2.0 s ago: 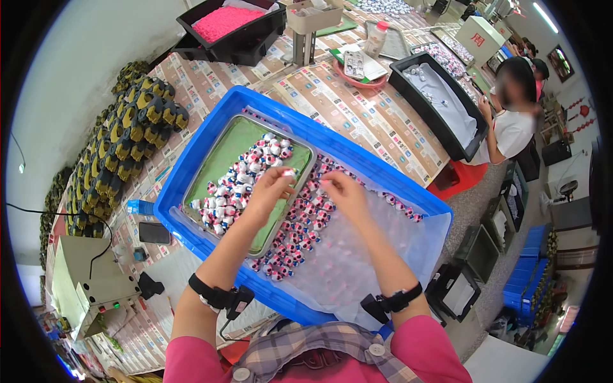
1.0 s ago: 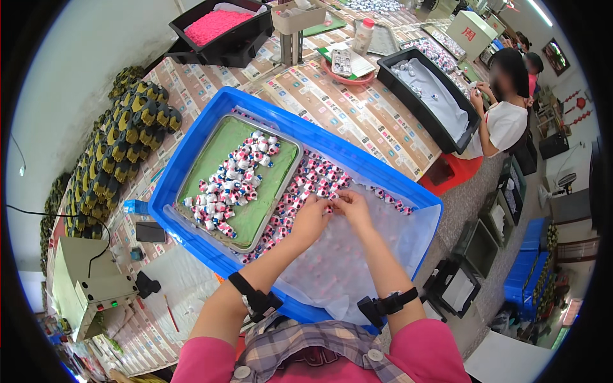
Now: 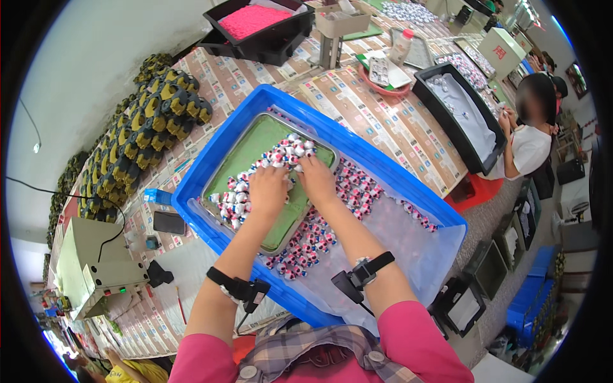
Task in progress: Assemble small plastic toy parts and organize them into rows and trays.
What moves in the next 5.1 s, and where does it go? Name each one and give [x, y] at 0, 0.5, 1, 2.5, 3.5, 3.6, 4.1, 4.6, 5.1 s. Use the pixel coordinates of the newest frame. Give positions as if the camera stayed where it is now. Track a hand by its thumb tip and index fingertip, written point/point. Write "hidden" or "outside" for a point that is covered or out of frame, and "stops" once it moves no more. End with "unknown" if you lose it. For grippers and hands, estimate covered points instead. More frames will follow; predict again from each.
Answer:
small white, pink and blue toy figure: [284, 173] [334, 231] [347, 220] hidden hidden hidden hidden hidden hidden
small white, pink and blue toy figure: [298, 168] [355, 225] [355, 220] hidden hidden hidden hidden hidden hidden
small white, pink and blue toy figure: hidden hidden hidden hidden [268, 213] [267, 214] [294, 210] [329, 259] [333, 250]
left hand: [285, 181]/[284, 171] [341, 237]/[341, 226] [344, 237]/[348, 229] [304, 236]/[305, 227] [254, 213]/[251, 208] [254, 215]/[252, 208] [260, 227]/[260, 218] [283, 234]/[285, 225] [323, 270]/[327, 265]
right hand: [300, 172]/[303, 162] [355, 225]/[356, 224] [354, 224]/[356, 224] [325, 215]/[326, 205] [286, 219]/[284, 213] [280, 220]/[278, 213] [293, 217]/[295, 205] [327, 265]/[331, 257] [335, 258]/[336, 255]

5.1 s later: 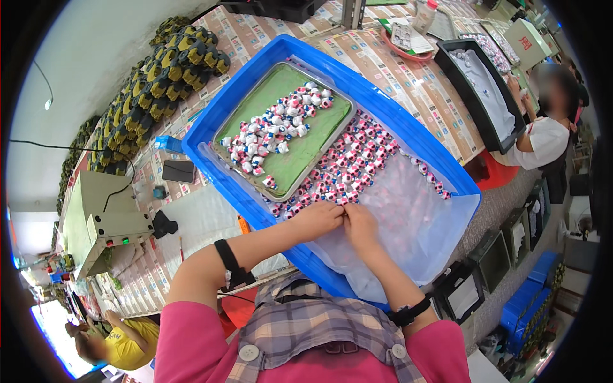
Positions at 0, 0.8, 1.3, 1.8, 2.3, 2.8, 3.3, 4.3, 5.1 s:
small white, pink and blue toy figure: hidden hidden [319, 135] [319, 135] [319, 125] [314, 123] [400, 160] hidden hidden
small white, pink and blue toy figure: hidden hidden hidden hidden hidden hidden hidden [327, 107] [385, 166]
left hand: [331, 224]/[336, 220] [277, 193]/[276, 182] [311, 240]/[313, 228] [306, 206]/[305, 200] [311, 147]/[305, 136] [301, 147]/[304, 140] [390, 172]/[390, 163] [315, 110]/[316, 102] [380, 184]/[381, 177]
right hand: [346, 213]/[347, 210] [294, 156]/[290, 145] [324, 232]/[323, 223] [334, 199]/[335, 192] [322, 131]/[323, 120] [319, 128]/[319, 118] [400, 166]/[402, 155] [331, 115]/[332, 103] [386, 181]/[386, 171]

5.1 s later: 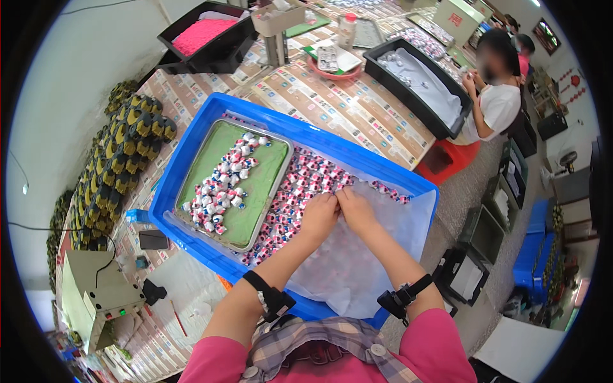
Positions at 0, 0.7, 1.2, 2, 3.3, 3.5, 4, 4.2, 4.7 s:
small white, pink and blue toy figure: hidden [253, 137] [294, 187] [321, 199] hidden hidden hidden hidden hidden
small white, pink and blue toy figure: hidden hidden [332, 176] [321, 187] hidden hidden hidden hidden hidden
left hand: [336, 210]/[335, 204] [255, 150]/[255, 142] [294, 188]/[293, 180] [321, 217]/[316, 208] [324, 250]/[321, 240] [324, 243]/[320, 237] [259, 211]/[253, 202] [250, 208]/[240, 198] [247, 214]/[239, 207]
right hand: [342, 205]/[339, 197] [269, 149]/[269, 141] [329, 182]/[327, 169] [321, 194]/[318, 183] [334, 234]/[330, 226] [327, 235]/[324, 230] [267, 201]/[264, 195] [244, 194]/[243, 185] [253, 196]/[248, 183]

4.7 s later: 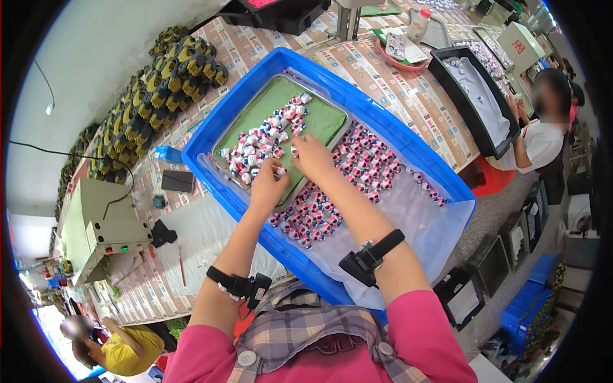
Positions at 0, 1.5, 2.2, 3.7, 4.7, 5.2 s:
small white, pink and blue toy figure: hidden hidden hidden [305, 123] [405, 171] [402, 174]
left hand: [287, 174]/[280, 165] [271, 189]/[265, 181] [272, 194]/[273, 187] [291, 125]/[301, 116] [313, 133]/[316, 121] [390, 185]/[397, 178]
right hand: [297, 157]/[295, 144] [282, 156]/[282, 146] [297, 165]/[297, 157] [306, 140]/[305, 133] [408, 168]/[404, 163] [405, 183]/[407, 170]

